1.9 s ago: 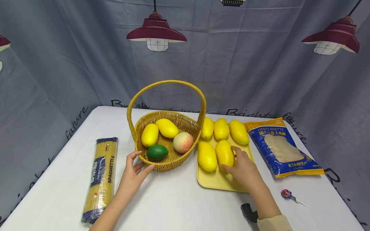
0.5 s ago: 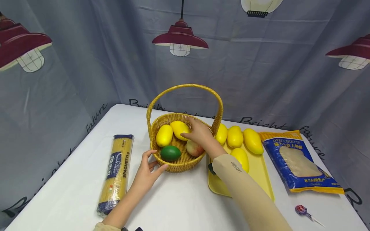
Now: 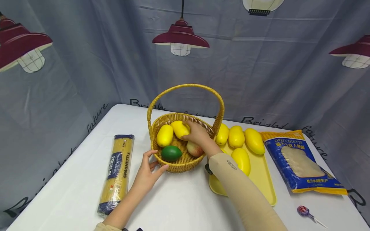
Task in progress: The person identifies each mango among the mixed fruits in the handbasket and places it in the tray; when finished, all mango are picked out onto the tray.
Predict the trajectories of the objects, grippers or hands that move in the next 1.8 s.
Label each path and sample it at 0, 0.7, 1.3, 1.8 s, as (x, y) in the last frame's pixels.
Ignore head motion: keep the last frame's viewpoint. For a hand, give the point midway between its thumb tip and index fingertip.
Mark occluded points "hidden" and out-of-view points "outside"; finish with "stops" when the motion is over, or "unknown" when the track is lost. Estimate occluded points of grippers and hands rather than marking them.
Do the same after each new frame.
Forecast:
yellow mango: (180, 130) (188, 121) (215, 130) (265, 148)
right hand: (185, 130) (194, 122) (222, 134) (272, 152)

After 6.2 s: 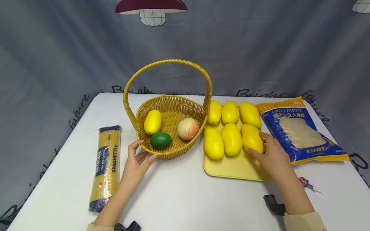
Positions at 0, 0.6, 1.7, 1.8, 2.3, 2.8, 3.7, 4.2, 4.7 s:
yellow mango: (153, 122) (153, 122) (153, 122) (153, 122) (152, 123) (152, 123) (153, 122) (154, 120) (159, 114)
right hand: (257, 140) (262, 132) (154, 121) (152, 122) (152, 123) (153, 124) (152, 124) (153, 122) (160, 116)

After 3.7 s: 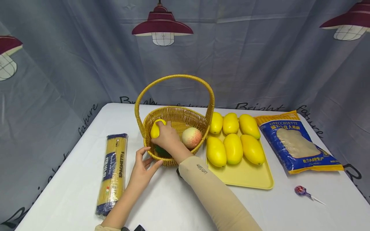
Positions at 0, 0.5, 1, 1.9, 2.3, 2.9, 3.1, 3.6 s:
yellow mango: (158, 130) (160, 128) (166, 122) (236, 141) (240, 175) (245, 175) (245, 172) (242, 172)
right hand: (157, 131) (159, 129) (167, 123) (242, 148) (250, 180) (259, 178) (264, 173) (262, 171)

